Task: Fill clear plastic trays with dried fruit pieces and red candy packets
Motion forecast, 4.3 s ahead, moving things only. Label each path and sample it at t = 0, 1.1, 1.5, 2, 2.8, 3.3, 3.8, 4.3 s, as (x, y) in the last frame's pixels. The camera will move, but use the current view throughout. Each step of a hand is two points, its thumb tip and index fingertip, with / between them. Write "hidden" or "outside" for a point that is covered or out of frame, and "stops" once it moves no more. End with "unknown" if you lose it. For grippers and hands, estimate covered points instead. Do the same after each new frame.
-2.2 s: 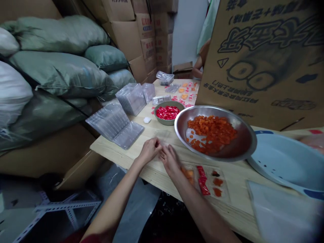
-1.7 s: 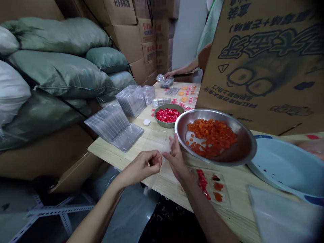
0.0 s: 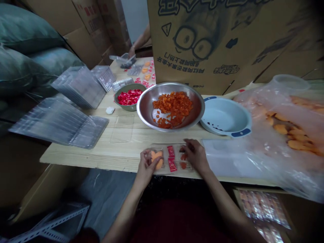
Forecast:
clear plastic compartment tray: (171, 159) (167, 157) (172, 158) (191, 160) (201, 167) (201, 165) (210, 160) (211, 164)
clear plastic tray lid: (171, 159) (166, 156) (171, 157) (190, 159) (200, 166) (200, 164) (208, 159) (209, 163)
small clear plastic bag: (228, 159) (233, 156) (238, 159) (236, 155) (239, 158) (238, 158) (235, 160) (229, 161)
left hand: (161, 158)/(153, 152) (162, 162)/(158, 155) (166, 162)/(162, 156) (187, 167)/(179, 161) (199, 167)/(192, 163) (198, 167)/(191, 162) unknown
right hand: (184, 145)/(184, 141) (213, 160)/(217, 164) (218, 165)/(222, 168) (219, 160)/(222, 164) (215, 158)/(212, 160) (214, 160)/(211, 162) (206, 175)/(203, 178) (192, 183)/(189, 186)

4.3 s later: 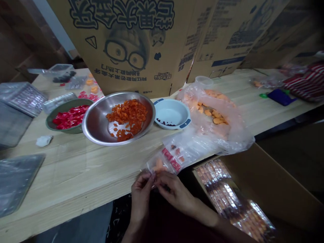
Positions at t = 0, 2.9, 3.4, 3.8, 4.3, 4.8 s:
clear plastic compartment tray: hidden outside (124, 168) (135, 160) stops
left hand: (156, 175)/(155, 176) outside (123, 198)/(123, 205) (116, 133)/(118, 134) (121, 128)/(119, 130) (140, 150)/(142, 149)

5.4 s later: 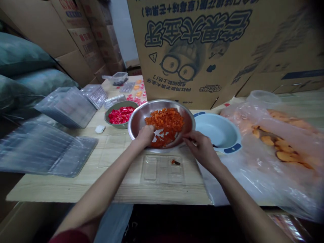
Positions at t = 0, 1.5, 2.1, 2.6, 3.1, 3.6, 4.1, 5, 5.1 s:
clear plastic compartment tray: (163, 169) (163, 171) (158, 170) (154, 169) (158, 175) stops
red candy packet: hidden hidden hidden hidden (161, 183) (160, 167) (114, 115) (161, 156) (163, 156)
red candy packet: hidden hidden hidden hidden (167, 186) (173, 170) (172, 176) (160, 167) (161, 172)
left hand: (153, 136)/(155, 135) (164, 173)/(169, 171) (122, 117)/(120, 114) unknown
right hand: (184, 139)/(180, 139) (178, 180)/(175, 182) (186, 185)/(176, 175) (178, 186)/(170, 179) (165, 180)/(167, 183) (175, 167)/(177, 168) (175, 171)/(176, 172) (167, 167)/(161, 166) (168, 170)/(162, 169)

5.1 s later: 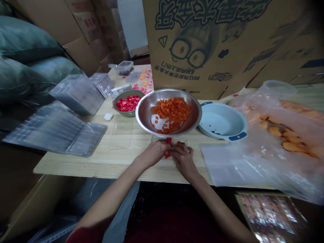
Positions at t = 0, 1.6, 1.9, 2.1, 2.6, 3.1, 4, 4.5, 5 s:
clear plastic compartment tray: (169, 148) (178, 146) (177, 146) (177, 146) (176, 146) (170, 150) stops
clear plastic tray lid: (120, 136) (120, 136) (120, 136) (120, 136) (120, 136) (120, 136) (120, 136) (120, 136) (128, 137)
red candy packet: (167, 155) (179, 150) (179, 150) (179, 150) hidden hidden hidden hidden hidden
bunch of pale orange mango slices: hidden hidden hidden hidden (274, 116) (198, 156) (158, 151) (158, 154) (158, 151)
left hand: (167, 150)/(171, 152) (171, 157)/(170, 155) (179, 157)/(179, 156) (180, 158)/(179, 157) (185, 155)/(186, 153) (192, 153)/(185, 144) (154, 151)/(155, 151) (154, 155)/(160, 151) (136, 144)/(138, 143)
right hand: (173, 154)/(168, 152) (273, 126)/(277, 130) unknown

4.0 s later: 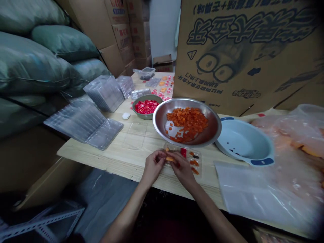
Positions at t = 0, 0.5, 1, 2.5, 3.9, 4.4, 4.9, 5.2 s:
clear plastic compartment tray: (183, 161) (183, 161) (183, 161) (182, 164) (178, 170) (193, 178) (209, 196) (215, 193)
clear plastic tray lid: (135, 136) (135, 136) (141, 138) (182, 163) (176, 169) (191, 177) (209, 196) (216, 192)
small clear plastic bag: (248, 190) (248, 190) (248, 190) (248, 190) (247, 186) (251, 190) (255, 190) (254, 188)
small dark dried fruit piece: (196, 157) (196, 157) (196, 157) (196, 159) (189, 157) (205, 164) hidden hidden
small orange dried fruit piece: (192, 154) (192, 154) (192, 154) (191, 156) (184, 157) (199, 162) hidden hidden
bunch of orange dried fruit bits: (194, 167) (194, 167) (194, 167) (194, 170) (193, 169) (209, 177) (223, 190) (227, 190)
red candy packet: (183, 153) hidden hidden (183, 158) (178, 162) (192, 168) (213, 188) (219, 185)
red candy packet: hidden hidden hidden (182, 170) (185, 175) (201, 186) (223, 210) (230, 205)
bunch of pale orange mango slices: (170, 158) (170, 161) (169, 158) (169, 161) (166, 172) (180, 181) (198, 199) (204, 194)
left hand: (166, 158)/(167, 158) (166, 162)/(172, 159) (149, 147)/(151, 146) (167, 156)/(164, 153) (172, 177)/(169, 169) (187, 184)/(182, 175) (208, 204)/(198, 191) (218, 203)/(208, 190)
right hand: (171, 161)/(166, 154) (172, 164)/(169, 157) (170, 163)/(168, 157) (201, 158)/(199, 155) (227, 188)/(224, 190) (234, 184)/(238, 192) (233, 183)/(230, 181) (230, 174)/(228, 177)

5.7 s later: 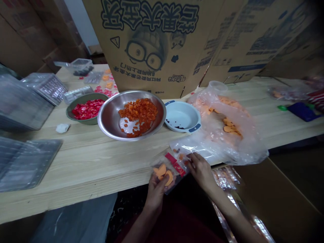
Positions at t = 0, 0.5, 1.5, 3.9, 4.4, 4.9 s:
clear plastic compartment tray: (171, 168) (174, 163) (174, 162) hidden hidden hidden
clear plastic tray lid: (171, 167) (174, 162) (174, 161) hidden hidden hidden
small clear plastic bag: (190, 153) (186, 155) (172, 163) hidden hidden hidden
red candy packet: (180, 169) (181, 163) (185, 163) hidden hidden hidden
bunch of pale orange mango slices: (164, 174) (166, 171) (164, 167) hidden hidden hidden
clear plastic compartment tray: hidden hidden hidden outside outside (39, 174)
left hand: (170, 175)/(167, 170) (163, 173)/(162, 166) (150, 176)/(150, 168) outside outside (9, 185)/(26, 187)
right hand: (188, 160)/(186, 159) (176, 174)/(170, 177) (178, 183)/(166, 170) unknown

